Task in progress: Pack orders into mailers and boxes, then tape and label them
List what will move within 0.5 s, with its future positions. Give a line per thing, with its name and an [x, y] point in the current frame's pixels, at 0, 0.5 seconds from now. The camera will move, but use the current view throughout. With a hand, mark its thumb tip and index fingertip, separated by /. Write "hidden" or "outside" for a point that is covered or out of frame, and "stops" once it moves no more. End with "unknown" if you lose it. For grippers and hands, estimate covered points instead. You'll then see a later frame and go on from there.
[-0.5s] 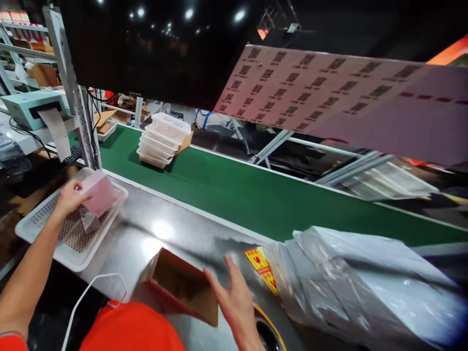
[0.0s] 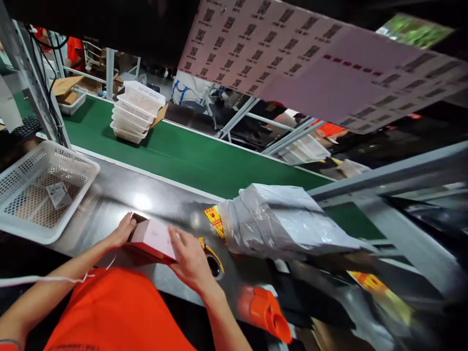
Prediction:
small brown cardboard box: [150, 244] [159, 244]
pink product box: [155, 239] [153, 248]
left hand: [136, 216]/[137, 212] [140, 226]/[137, 225]
right hand: [168, 255]/[167, 226] [171, 260]/[185, 247]

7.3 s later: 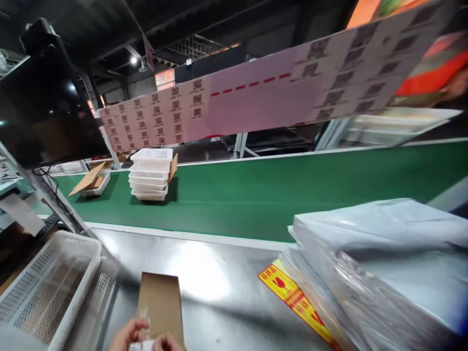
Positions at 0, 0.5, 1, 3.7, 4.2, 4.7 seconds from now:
small white label: [143, 341] outside outside hidden hidden outside

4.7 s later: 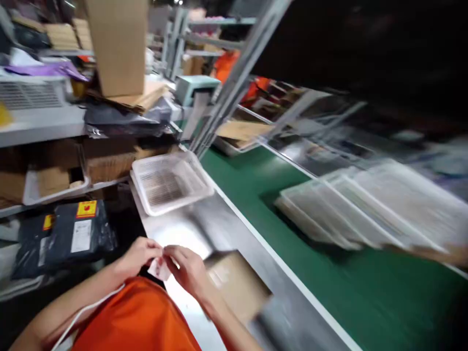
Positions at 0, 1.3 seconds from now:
small white label: [160, 266] [232, 285]
left hand: [164, 257]/[163, 261] [186, 276]/[187, 279]
right hand: [168, 260]/[163, 261] [245, 292]/[249, 282]

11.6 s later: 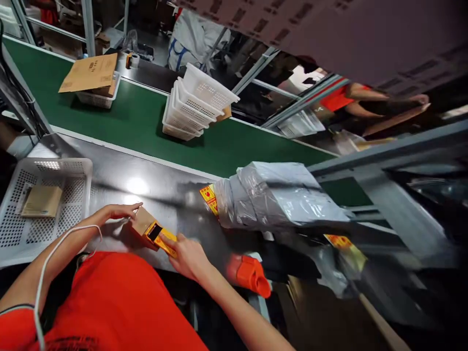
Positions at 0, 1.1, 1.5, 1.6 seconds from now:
small brown cardboard box: [145, 227] [149, 215] [150, 210] [152, 213]

